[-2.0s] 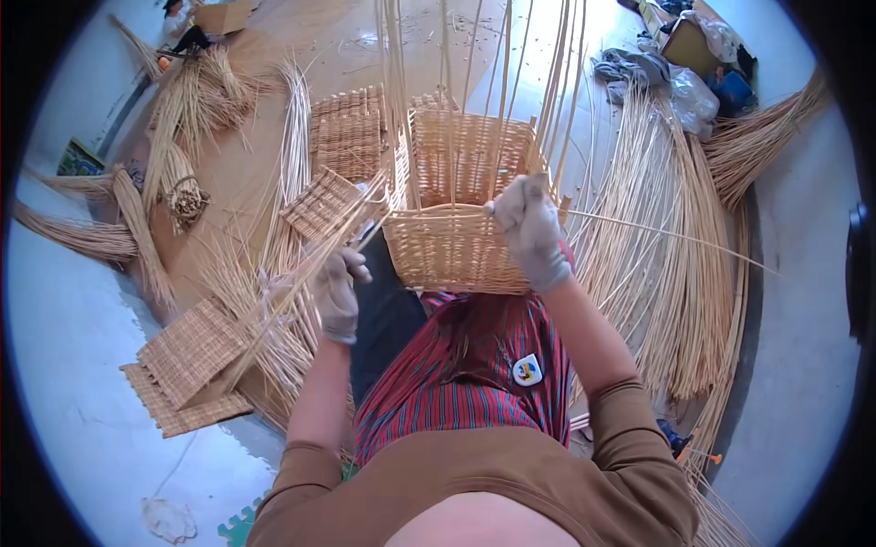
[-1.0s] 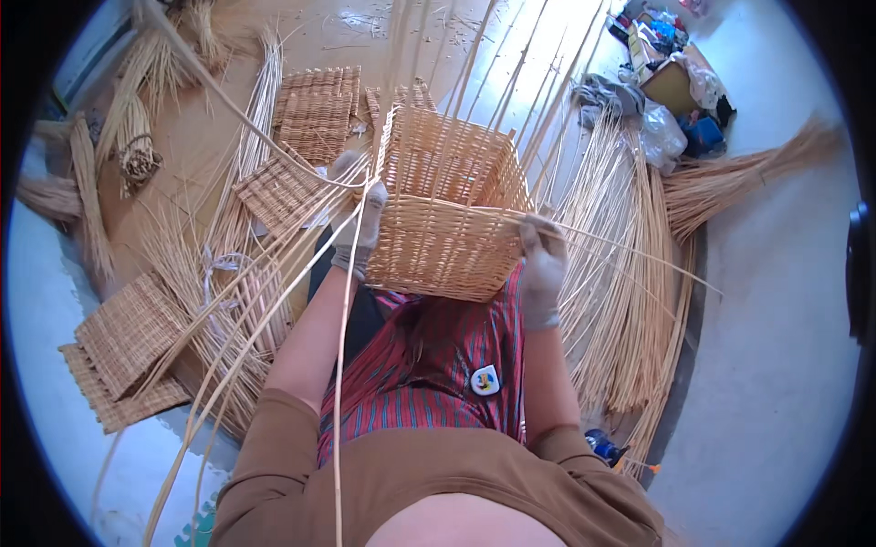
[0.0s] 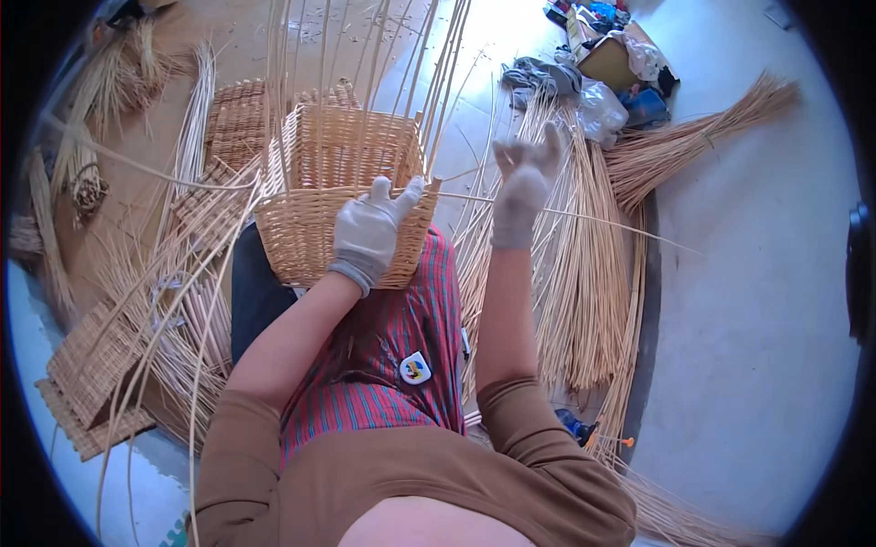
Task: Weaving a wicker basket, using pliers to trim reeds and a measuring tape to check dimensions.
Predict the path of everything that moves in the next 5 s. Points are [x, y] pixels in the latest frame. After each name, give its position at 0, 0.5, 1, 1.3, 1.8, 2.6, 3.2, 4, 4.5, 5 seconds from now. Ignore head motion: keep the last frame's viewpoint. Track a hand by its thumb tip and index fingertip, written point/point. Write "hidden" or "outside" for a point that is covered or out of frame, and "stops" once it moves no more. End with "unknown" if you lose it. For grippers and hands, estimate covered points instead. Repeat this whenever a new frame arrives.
left hand: [388, 213]/[417, 181] [407, 202]/[410, 174] [451, 194]/[460, 149] [246, 205]/[243, 192] [222, 253]/[248, 237] [308, 191]/[314, 151] [336, 163]/[328, 191] [390, 181]/[374, 194] [262, 250]/[271, 228] [232, 225]/[253, 225]
right hand: [536, 143]/[548, 128] [391, 218]/[407, 165] [435, 169]/[447, 174] [370, 193]/[373, 177] [235, 353]/[191, 347] [380, 131]/[393, 113] [424, 194]/[415, 179] [454, 231]/[466, 215] [257, 341]/[233, 321] [439, 159]/[404, 178]

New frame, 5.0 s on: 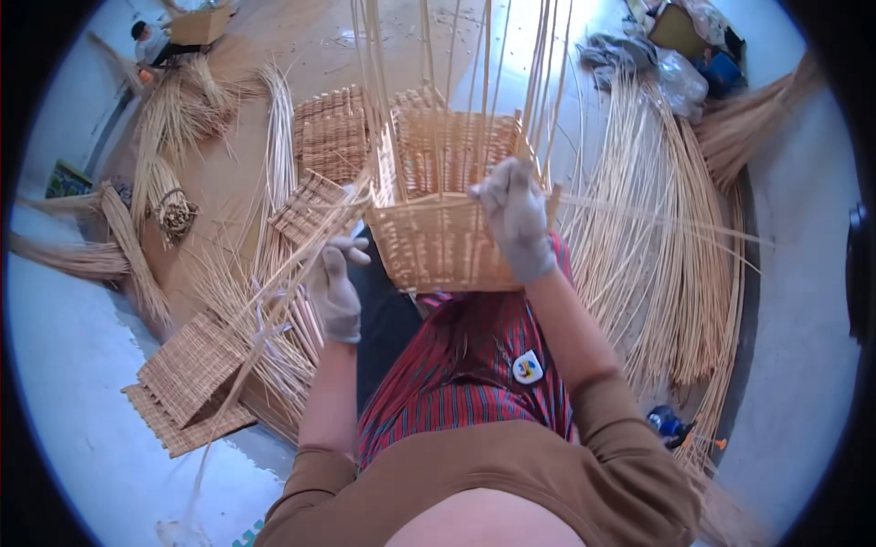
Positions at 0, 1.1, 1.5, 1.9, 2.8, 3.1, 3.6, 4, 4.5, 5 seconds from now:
left hand: [331, 247]/[353, 243] [384, 190]/[370, 174] [376, 206]/[362, 197] [445, 178]/[434, 192] [391, 233]/[372, 206] [380, 232]/[356, 200] [369, 228]/[363, 205] [414, 193]/[410, 181] [487, 226]/[487, 175] [416, 221]/[405, 212]
right hand: [532, 160]/[501, 183] [361, 99]/[348, 50] [527, 185]/[521, 179] [477, 112]/[490, 58] [381, 133]/[387, 132] [372, 140]/[364, 140] [479, 176]/[469, 177] [490, 176]/[489, 168] [526, 144]/[535, 112] [577, 222]/[573, 203]

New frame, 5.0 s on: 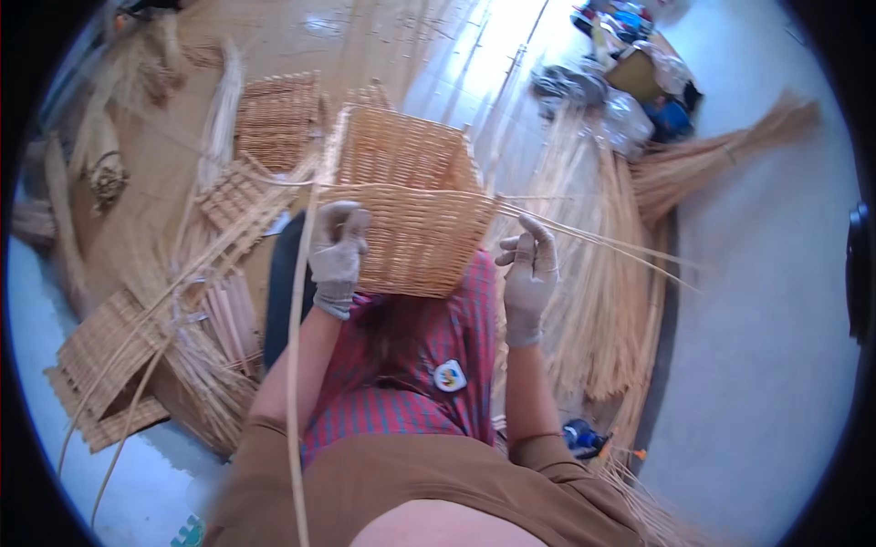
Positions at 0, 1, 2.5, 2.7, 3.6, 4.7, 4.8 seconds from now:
square wicker basket in progress: [405, 200] [403, 204] [401, 205] [399, 206] [375, 208] [409, 207] [412, 209]
left hand: [357, 216]/[348, 205] [292, 220]/[299, 197] [404, 175]/[386, 189] [406, 185]/[402, 164] [460, 210]/[464, 181] [323, 223]/[313, 191] [322, 221]/[312, 191]
right hand: [516, 240]/[515, 222] [285, 294]/[284, 278] [456, 131]/[467, 90] [510, 189]/[524, 171] [459, 203]/[483, 158] [308, 111]/[347, 88] [300, 109]/[349, 90]

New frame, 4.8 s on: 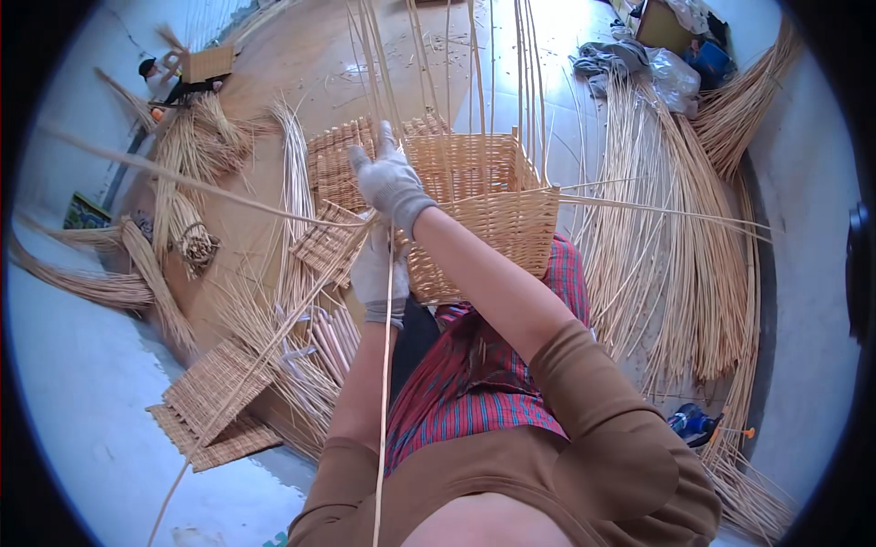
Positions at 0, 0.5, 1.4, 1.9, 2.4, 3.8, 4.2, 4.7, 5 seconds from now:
square wicker basket in progress: [474, 216] [463, 215] [468, 213] [459, 209] [466, 209] [464, 214] [464, 217] [453, 214] [465, 213]
left hand: [397, 246]/[380, 222] [398, 250]/[378, 222] [447, 241]/[441, 196] [483, 224]/[480, 196] [384, 250]/[378, 237] [394, 211]/[388, 202] [386, 213]/[383, 207] [444, 191]/[438, 188] [459, 187]/[452, 197]
right hand: [345, 157]/[385, 128] [474, 167]/[460, 169] [536, 187]/[540, 168] [639, 225]/[637, 206] [399, 312]/[382, 286] [398, 154]/[412, 91] [390, 145]/[409, 85] [516, 193]/[521, 181] [525, 127]/[559, 89]

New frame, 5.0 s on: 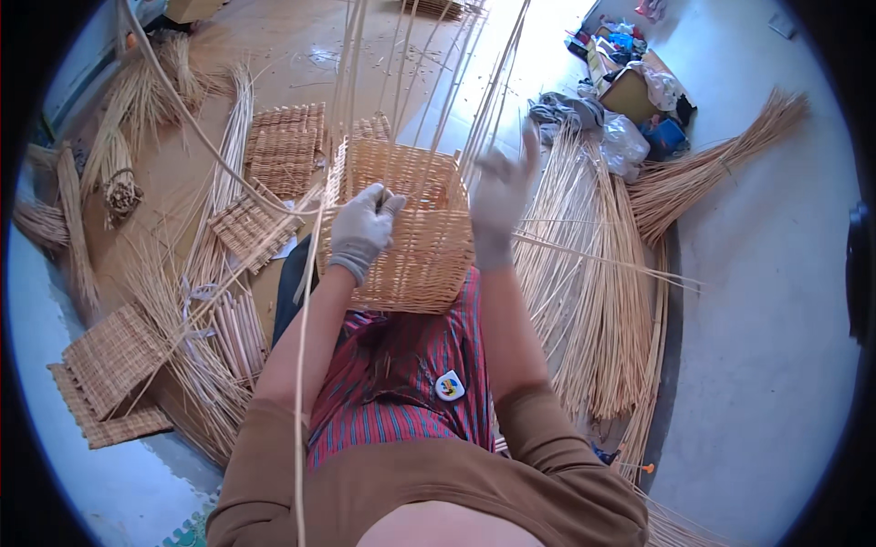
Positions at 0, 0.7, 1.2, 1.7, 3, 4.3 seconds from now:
left hand: [401, 198]/[390, 206] [399, 232]/[401, 219] [319, 233]/[302, 219] [377, 244]/[376, 189] [313, 221]/[307, 212] [404, 242]/[412, 197]
right hand: [485, 157]/[527, 132] [499, 212]/[509, 187] [320, 296]/[308, 281] [401, 126]/[436, 77] [290, 283]/[282, 261] [471, 171]/[492, 131]

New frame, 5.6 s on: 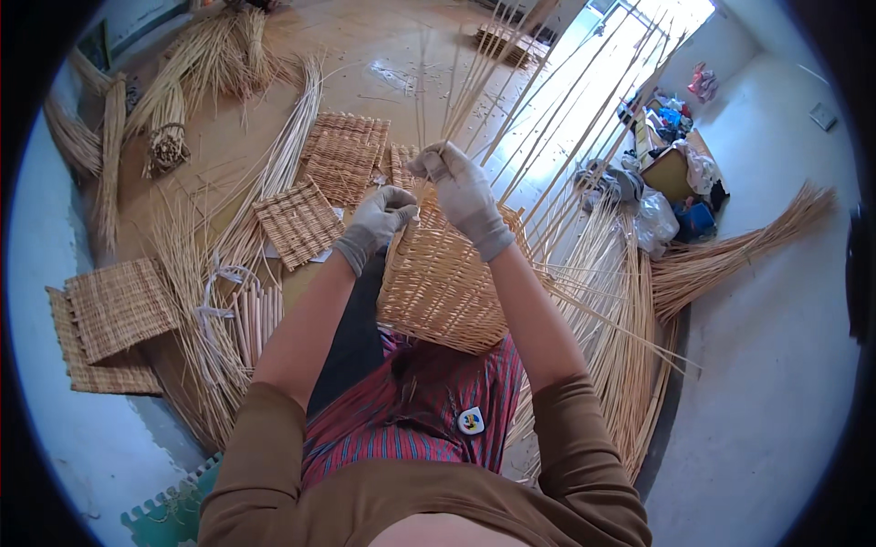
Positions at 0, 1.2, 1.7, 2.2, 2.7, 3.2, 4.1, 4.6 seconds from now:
square wicker basket in progress: [449, 267] [473, 263] [464, 260] [474, 263] [470, 256] [467, 267] [468, 257] [464, 256]
left hand: [415, 208]/[413, 203] [455, 253]/[489, 231] [483, 266]/[508, 231] [403, 240]/[399, 229] [402, 237]/[414, 216] [409, 227]/[407, 226] [411, 231]/[398, 208] [433, 248]/[418, 226]
right hand: [428, 155]/[418, 161] [543, 270]/[545, 262] [551, 226]/[573, 202] [419, 267]/[438, 224] [399, 272]/[398, 252] [445, 189]/[461, 140] [506, 299]/[505, 286] [461, 275]/[472, 254]

